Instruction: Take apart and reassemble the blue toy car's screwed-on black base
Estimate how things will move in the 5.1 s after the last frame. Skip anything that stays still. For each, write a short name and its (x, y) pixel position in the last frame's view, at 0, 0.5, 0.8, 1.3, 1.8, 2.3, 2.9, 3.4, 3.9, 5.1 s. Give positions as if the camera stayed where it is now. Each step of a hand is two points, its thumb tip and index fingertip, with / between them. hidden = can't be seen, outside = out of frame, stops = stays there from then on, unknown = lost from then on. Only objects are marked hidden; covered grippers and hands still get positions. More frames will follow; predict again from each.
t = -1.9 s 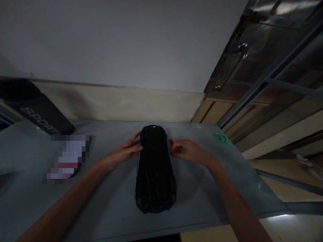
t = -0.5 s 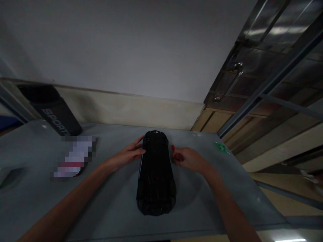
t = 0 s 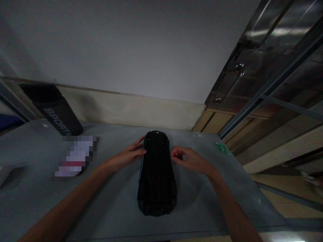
right hand: (172, 159)/(173, 161) (168, 160)/(172, 162) (166, 160)/(170, 160) (166, 160)/(172, 157) (176, 151)/(179, 151) (192, 154)/(191, 156) (192, 154)/(192, 156) (192, 153)/(193, 155) (186, 148)/(185, 152) (145, 156)/(146, 161)

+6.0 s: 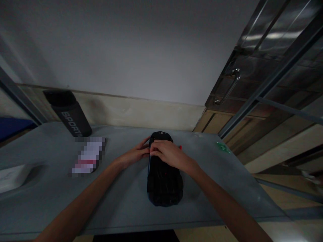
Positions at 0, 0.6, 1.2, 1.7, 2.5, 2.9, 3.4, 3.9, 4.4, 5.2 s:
small red-handled screwdriver: (180, 147) (180, 147) (181, 146) (186, 138) (186, 143) (185, 145) (188, 143) (189, 143) stops
right hand: (150, 154)/(151, 157) (178, 147)/(178, 144) (177, 151)/(174, 148) (179, 144)/(179, 135) (178, 145)/(177, 141) (180, 143)/(173, 141) stops

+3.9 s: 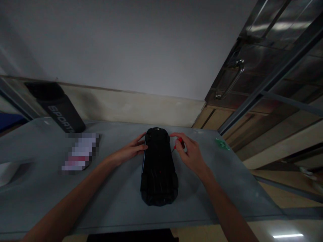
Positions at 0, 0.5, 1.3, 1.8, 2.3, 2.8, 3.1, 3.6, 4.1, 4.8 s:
small red-handled screwdriver: (178, 143) (179, 144) (180, 142) (180, 142) (180, 144) (180, 144) (180, 142) (182, 143) (167, 137) (141, 138)
right hand: (176, 141)/(169, 138) (177, 141)/(169, 139) (175, 140)/(171, 138) (175, 140)/(170, 138) (175, 142)/(169, 141) (174, 142)/(169, 140) (175, 142)/(168, 138) (177, 145)/(173, 142) (160, 137)/(162, 141) (143, 140)/(144, 140)

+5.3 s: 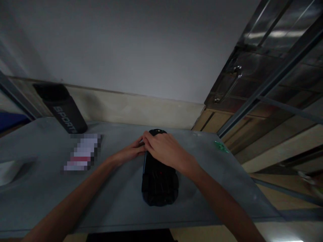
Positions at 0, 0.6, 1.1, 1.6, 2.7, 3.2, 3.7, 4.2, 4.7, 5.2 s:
small red-handled screwdriver: (145, 141) (146, 143) hidden hidden hidden (146, 142) (145, 143) (150, 141) (182, 152) (178, 156)
right hand: (146, 142)/(146, 142) (145, 144)/(145, 146) (145, 145)/(143, 144) (146, 146)/(145, 146) (144, 146)/(146, 145) (144, 145)/(146, 144) (143, 145)/(141, 145) (145, 142)/(146, 142) (175, 137)/(177, 147) (172, 144)/(171, 144)

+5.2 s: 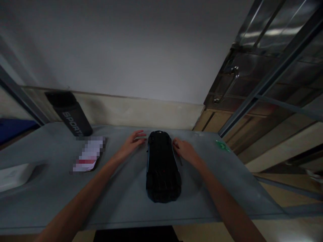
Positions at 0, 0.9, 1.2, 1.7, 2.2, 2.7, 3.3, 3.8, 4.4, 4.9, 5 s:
left hand: (145, 140)/(144, 132) (143, 148)/(136, 150) (140, 152)/(137, 150) stops

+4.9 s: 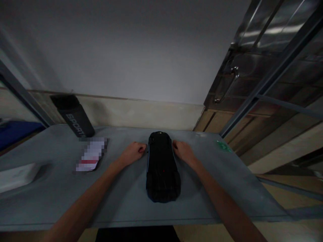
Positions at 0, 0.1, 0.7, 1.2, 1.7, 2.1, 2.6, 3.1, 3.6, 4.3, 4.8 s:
small red-handled screwdriver: hidden hidden hidden hidden hidden (178, 147) (181, 149) (183, 136) (177, 136) stops
left hand: (139, 153)/(139, 152) (139, 153)/(139, 152) (139, 153)/(139, 152) (139, 153)/(139, 152) (139, 153)/(139, 152) (139, 153)/(139, 152) (140, 153)/(138, 151) (145, 150)/(138, 151) (146, 145)/(142, 148) (150, 146)/(152, 145) (150, 146)/(153, 145)
right hand: (172, 145)/(172, 148) (172, 145)/(172, 148) (173, 144)/(173, 148) (173, 144)/(173, 148) (172, 145)/(172, 149) (174, 149)/(175, 150) (175, 145)/(176, 147) (181, 131)/(181, 129) (175, 137)/(174, 135) (172, 139)/(169, 140) (173, 140)/(167, 137)

